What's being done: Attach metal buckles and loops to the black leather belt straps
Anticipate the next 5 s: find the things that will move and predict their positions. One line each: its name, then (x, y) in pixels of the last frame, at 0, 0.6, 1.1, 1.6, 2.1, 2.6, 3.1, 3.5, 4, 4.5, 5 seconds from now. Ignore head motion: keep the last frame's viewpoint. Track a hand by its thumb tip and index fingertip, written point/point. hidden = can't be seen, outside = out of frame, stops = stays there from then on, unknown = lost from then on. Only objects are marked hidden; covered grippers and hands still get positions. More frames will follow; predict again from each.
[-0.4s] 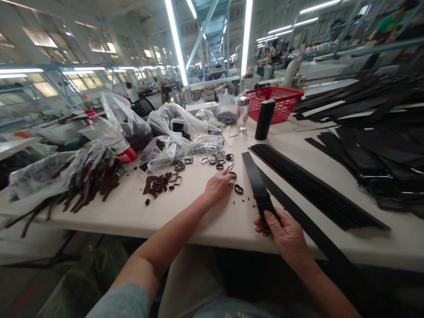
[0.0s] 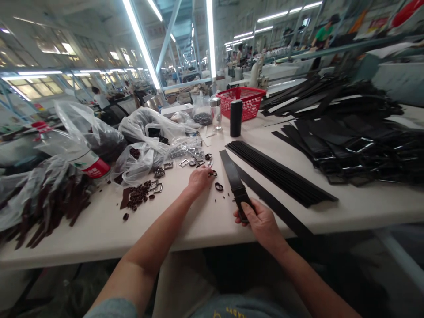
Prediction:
black leather strap with buckle: (236, 183) (238, 184) (239, 186) (242, 187) (236, 187) (234, 187) (241, 185) (242, 183) (236, 185) (216, 179) (226, 188)
small black belt loop: (213, 174) (230, 193) (233, 197) (233, 201) (236, 199) (241, 203) (247, 205) (245, 200) (244, 201) hidden hidden
left hand: (213, 177)/(214, 177) (231, 196)/(227, 188) (232, 203)/(233, 194) (232, 198)/(231, 193) (235, 197)/(235, 196) (239, 208)/(236, 202) (242, 211)/(248, 205) (242, 203)/(239, 201) (231, 186)/(234, 187) (239, 193)/(244, 194) (244, 200)/(249, 201)
right hand: (241, 202)/(240, 210) (241, 201)/(237, 206) (240, 201)/(237, 206) (242, 201)/(237, 205) (235, 207)/(234, 211) (233, 208)/(233, 213) (242, 209)/(237, 205) (244, 203)/(238, 204) (243, 207)/(239, 210) (237, 206)/(233, 211) (240, 209)/(232, 200)

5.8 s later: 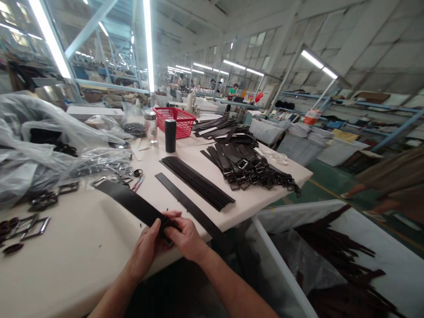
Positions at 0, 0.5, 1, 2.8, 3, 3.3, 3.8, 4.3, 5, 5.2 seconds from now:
black leather strap with buckle: (138, 206) (141, 202) (216, 154) (282, 175) (282, 175) (282, 174) (278, 171) hidden hidden hidden
pile of black buckled straps: (244, 166) (244, 166) (244, 166) (244, 166) (244, 166) (244, 166) (244, 166) (245, 168) (238, 171) (233, 172)
left hand: (163, 218)/(175, 215) (173, 225)/(176, 213) (176, 229)/(178, 214) unknown
right hand: (162, 230)/(158, 224) (168, 225)/(168, 229) (223, 165)/(222, 168) (290, 180)/(296, 180) unknown

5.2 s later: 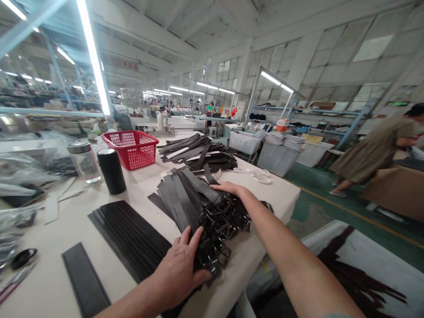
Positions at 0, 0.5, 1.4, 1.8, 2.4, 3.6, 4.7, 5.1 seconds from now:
black leather strap: (85, 279) (85, 279) outside outside hidden hidden hidden outside
pile of black buckled straps: (202, 212) (201, 204) (198, 214) stops
left hand: (204, 270)/(199, 228) (213, 248)/(205, 217) unknown
right hand: (210, 186)/(213, 190) (207, 182)/(210, 183) outside outside unknown

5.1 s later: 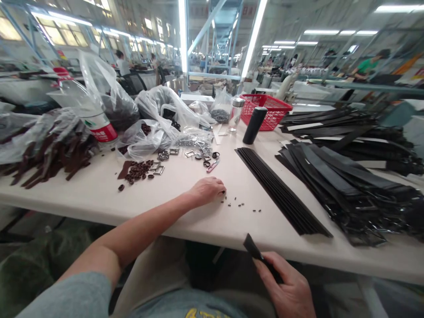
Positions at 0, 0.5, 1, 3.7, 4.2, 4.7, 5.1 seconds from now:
black leather strap: (260, 255) (249, 230) (238, 235) hidden hidden (236, 256) (246, 251)
small black belt loop: (223, 192) (232, 214) (231, 228) hidden hidden hidden hidden
metal buckle: (159, 170) (159, 170) (159, 170) (159, 170) (159, 170) (199, 185) (198, 181)
metal buckle: (154, 167) (154, 167) (154, 167) (154, 167) (152, 167) (194, 192) (192, 192)
left hand: (221, 192)/(224, 195) (235, 208)/(234, 209) (237, 219)/(240, 224) (213, 227)/(216, 222) (155, 170)/(156, 170) (194, 188)/(197, 189) (194, 179)/(196, 182)
right hand: (257, 261)/(255, 261) (250, 232)/(249, 237) (245, 244)/(243, 249) unknown

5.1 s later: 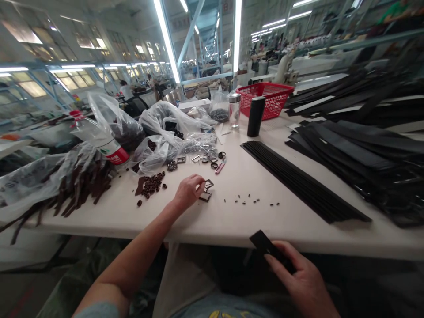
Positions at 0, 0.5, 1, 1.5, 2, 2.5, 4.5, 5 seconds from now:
black leather strap: (270, 250) (274, 230) (269, 232) (269, 232) (255, 227) (253, 231) (252, 240) (228, 242)
metal buckle: (208, 185) (231, 197) (247, 212) (263, 232) (260, 236) (260, 233) (247, 237) hidden
left hand: (204, 184)/(206, 186) (222, 191)/(223, 194) (244, 210)/(243, 211) (256, 223)/(253, 225) (257, 232)/(256, 225) (258, 236)/(251, 231) (245, 237)/(247, 229) (232, 240)/(233, 226)
right hand: (267, 256)/(267, 248) (272, 232)/(270, 232) (268, 231)/(261, 225) (271, 238)/(266, 231) (255, 242)/(255, 236) (253, 239)/(255, 245) unknown

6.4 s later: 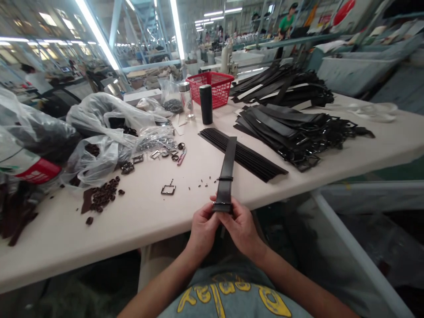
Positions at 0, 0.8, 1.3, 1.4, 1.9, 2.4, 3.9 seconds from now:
black leather strap: (227, 175) (222, 160) (221, 159) (220, 160) (220, 160) (216, 162) (219, 159)
small black belt loop: (225, 178) (224, 166) (222, 163) stops
small black belt loop: (175, 157) (175, 157) (175, 157) (175, 157) (172, 155) (188, 160) (217, 174)
left hand: (227, 209)/(227, 210) (226, 206)/(227, 201) (142, 168)/(144, 170) (151, 165)/(152, 167) (176, 160)/(177, 160) (188, 166)/(187, 166) (217, 177)/(214, 173)
right hand: (217, 207)/(214, 198) (225, 185)/(221, 188) (225, 179)/(223, 184) (223, 180)/(222, 185) (222, 181)/(220, 187) (220, 182)/(218, 189) (217, 182)/(216, 185)

